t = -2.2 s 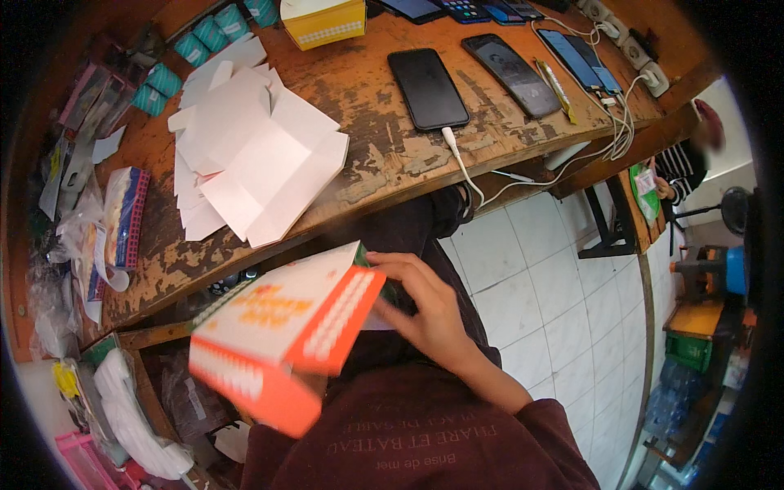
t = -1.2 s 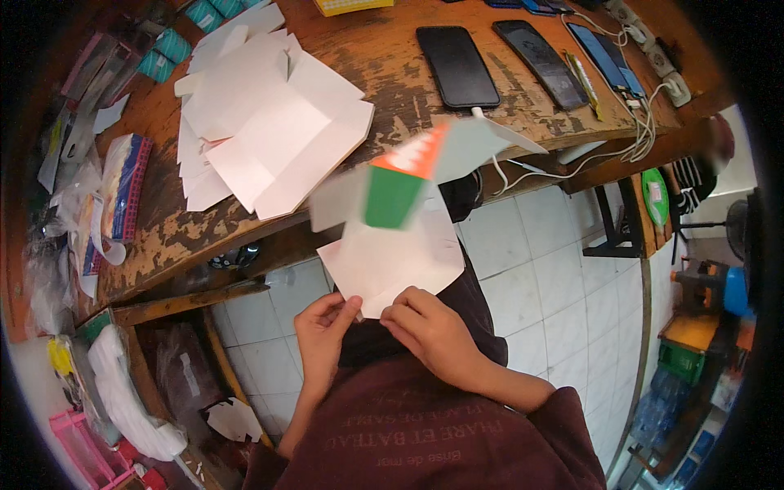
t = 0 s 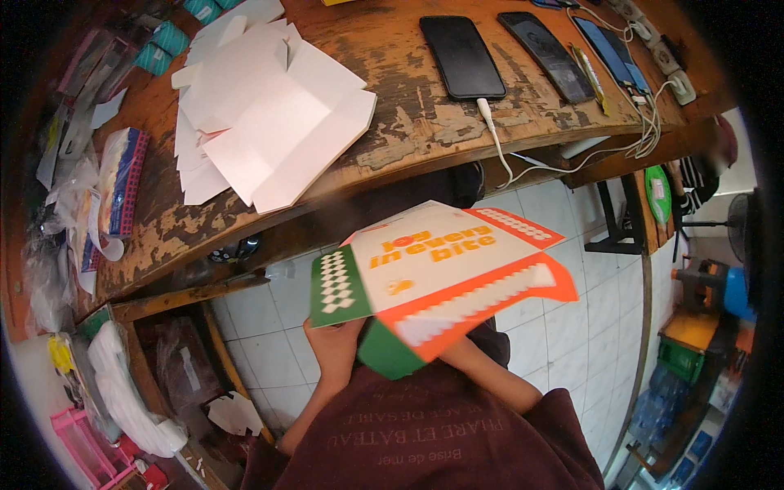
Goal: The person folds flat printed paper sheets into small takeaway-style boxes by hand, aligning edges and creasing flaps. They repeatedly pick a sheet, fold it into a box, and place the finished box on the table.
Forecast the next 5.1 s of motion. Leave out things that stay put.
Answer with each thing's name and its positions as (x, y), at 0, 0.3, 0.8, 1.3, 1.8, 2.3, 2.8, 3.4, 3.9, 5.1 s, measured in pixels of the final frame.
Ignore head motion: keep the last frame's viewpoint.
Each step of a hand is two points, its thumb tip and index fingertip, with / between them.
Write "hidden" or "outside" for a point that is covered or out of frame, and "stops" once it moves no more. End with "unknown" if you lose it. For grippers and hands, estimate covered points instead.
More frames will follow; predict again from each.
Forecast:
orange and green printed paper box: (435, 269) (437, 259) (410, 237) (459, 292) (459, 256) (463, 252) (463, 256) (453, 270) (469, 245) (434, 277)
left hand: (360, 304)/(349, 288) (367, 304)/(356, 287) (372, 300)/(364, 295) (372, 302)/(363, 288) (373, 286)/(364, 275) (380, 286)/(373, 277) (376, 288)/(375, 277) (371, 293)/(372, 281) (395, 283)/(394, 271) (335, 319)/(348, 258)
right hand: (380, 313)/(381, 289) (386, 307)/(386, 288) (379, 303)/(383, 292) (406, 306)/(407, 284) (418, 296)/(417, 273) (415, 289)/(415, 267) (419, 295)/(420, 272) (398, 294)/(405, 268) (416, 283)/(419, 258) (470, 261)/(475, 229)

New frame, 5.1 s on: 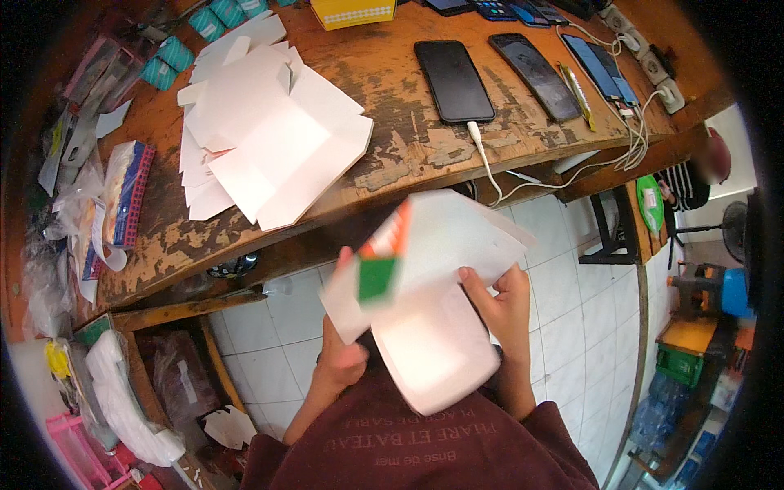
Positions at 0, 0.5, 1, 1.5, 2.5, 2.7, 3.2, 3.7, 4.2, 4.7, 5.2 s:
orange and green printed paper box: (426, 292) (418, 304) (418, 308) (412, 318) (403, 318) (401, 321) (405, 324) (394, 313) (400, 319) (395, 318) (395, 289)
left hand: (334, 331)/(346, 274) (395, 293)/(398, 291) (378, 284)/(348, 250) (370, 306)/(374, 281) (406, 321)/(395, 292) (392, 309)/(385, 294) (400, 307)/(387, 303) (382, 290)/(370, 290) (417, 316)/(404, 300) (392, 323)/(384, 312) (417, 309)/(425, 276)
right hand: (460, 276)/(466, 246) (473, 288)/(451, 265) (433, 290)/(454, 241) (445, 291)/(434, 264) (427, 311)/(413, 293) (417, 310)/(411, 285) (434, 311)/(435, 297) (428, 317)/(432, 298) (434, 320)/(434, 308) (409, 322)/(414, 305) (421, 277)/(436, 232)

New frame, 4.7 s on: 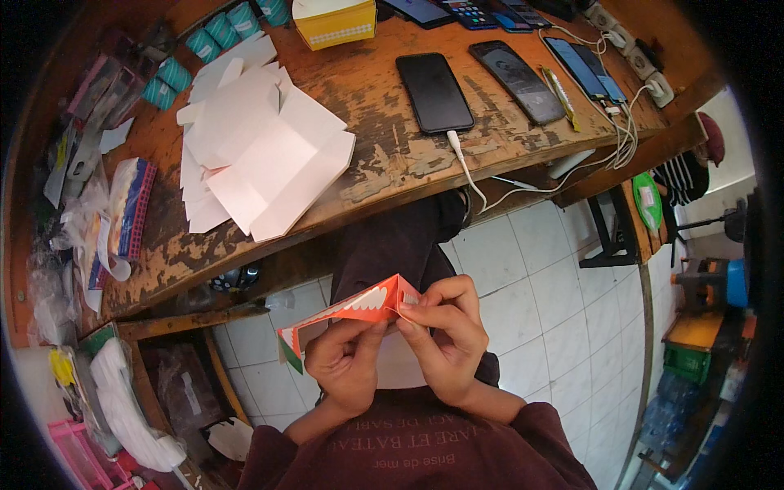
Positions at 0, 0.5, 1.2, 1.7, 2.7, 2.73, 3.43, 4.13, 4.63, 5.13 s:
orange and green printed paper box: (380, 321) (381, 294) (417, 318) (428, 312) (436, 288) (437, 288) (436, 289) (442, 281) stops
left hand: (377, 326)/(370, 316) (402, 312)/(410, 281) (371, 310)/(360, 298) (393, 323)/(386, 311) (401, 310)/(390, 305) (401, 311)/(389, 307) (401, 296)/(391, 290) (413, 295)/(401, 291) stops
right hand: (392, 324)/(397, 307) (408, 283)/(418, 237) (443, 311)/(464, 283) (424, 306)/(430, 298) (414, 306)/(410, 299) (414, 309)/(410, 302) (420, 296)/(425, 284) (421, 296)/(419, 278) (422, 295)/(423, 279) (424, 296)/(423, 287)

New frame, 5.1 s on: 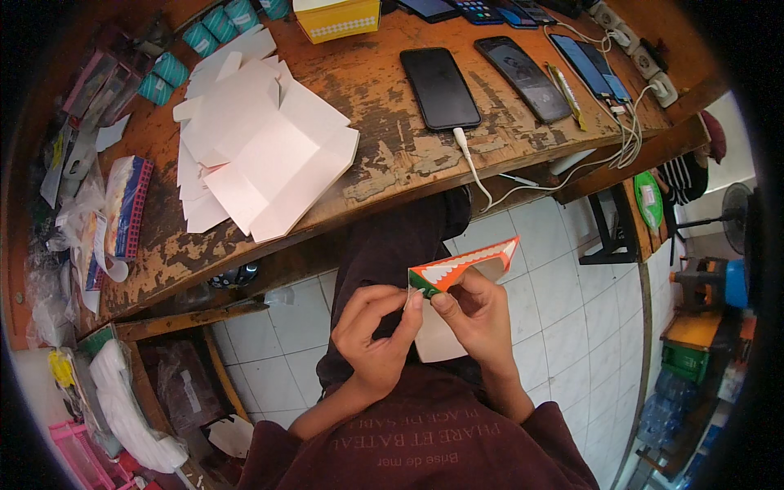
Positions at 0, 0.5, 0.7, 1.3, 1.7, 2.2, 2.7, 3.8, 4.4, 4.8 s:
orange and green printed paper box: (451, 284) (446, 288) (451, 283) (453, 282) (454, 285) (458, 282) (462, 284) (458, 331) (465, 278) (325, 192)
left hand: (417, 298)/(408, 296) (413, 297)/(404, 295) (415, 296)/(406, 294) (418, 300)/(409, 298) (411, 298)/(408, 294) (422, 302)/(417, 297) (426, 297)/(372, 254) (431, 304)/(430, 265) (427, 311)/(433, 300) (272, 224)/(308, 199)
right hand: (429, 297)/(428, 288) (427, 298)/(428, 288) (431, 299)/(431, 291) (429, 300)/(433, 293) (428, 303)/(426, 290) (438, 298)/(435, 287) (428, 306)/(425, 290) (492, 303)/(487, 289) (489, 295)/(472, 295) (391, 315)/(455, 205)

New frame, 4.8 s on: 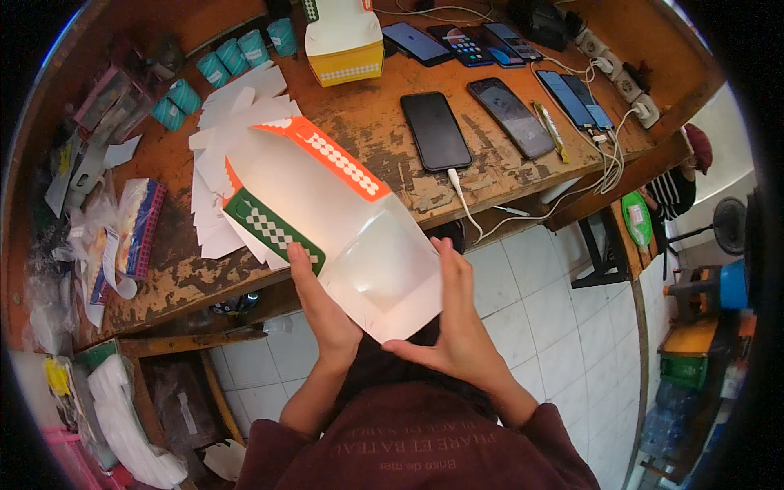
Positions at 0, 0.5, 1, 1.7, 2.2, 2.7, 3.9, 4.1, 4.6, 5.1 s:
orange and green printed paper box: (337, 227) (290, 171) outside (345, 12) outside (372, 20) (332, 54) (328, 52) (332, 52) (310, 48)
stack of nested paper boxes: (343, 43) (343, 43) (343, 43) (343, 43) (343, 43) (343, 43) (273, 58) (270, 58) (267, 48) (251, 54)
left hand: (289, 254)/(320, 232) (265, 228)/(297, 200) (218, 108)/(221, 105) (278, 108)/(264, 93) (306, 122)/(291, 96) (308, 123)/(295, 100) (293, 107)/(251, 79) (294, 99)/(259, 75) (284, 89)/(279, 99) (286, 91)/(282, 101)
right hand: (395, 335)/(450, 238) (367, 284)/(401, 162) (314, 3)/outside (329, 53)/(391, 12) (380, 38)/(413, 0) (374, 54)/(398, 9) (355, 105)/(354, 41) (355, 112)/(348, 44) (356, 107)/(357, 39) (351, 108)/(353, 33)

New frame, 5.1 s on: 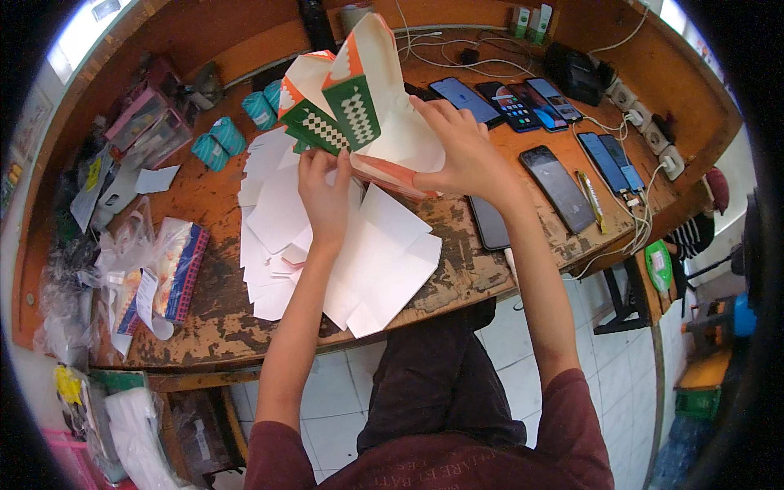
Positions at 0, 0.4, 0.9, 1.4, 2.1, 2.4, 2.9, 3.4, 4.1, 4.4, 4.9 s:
orange and green printed paper box: (380, 116) (374, 120) (379, 121) (379, 126) (383, 119) (387, 117) (415, 102) (410, 89) stops
stack of nested paper boxes: (318, 116) (315, 117) (319, 95) (321, 86) (325, 94) (341, 103) (402, 115) (410, 139) stops
flat printed paper box sheet: (350, 243) (350, 243) (350, 243) (350, 243) (350, 243) (350, 243) (350, 243) (335, 238) (333, 245) (332, 241) (243, 184)
left hand: (346, 154)/(341, 163) (344, 156)/(342, 169) (367, 161)/(327, 134) (359, 168)/(350, 149) (366, 162)/(356, 145) (381, 167)/(358, 137) (361, 154)/(341, 130) (418, 306)/(410, 261) (400, 350)/(405, 292) (384, 340)/(396, 299) (213, 345)/(200, 315)
right hand: (415, 182)/(418, 100) (406, 192)/(411, 116) (404, 155)/(429, 108) (432, 141)/(430, 118) (403, 116)/(401, 83) (418, 126)/(419, 101) (435, 124)/(457, 110) (519, 251)/(517, 222) (459, 345)/(447, 332) (436, 357)/(423, 347) (384, 327)/(382, 289)

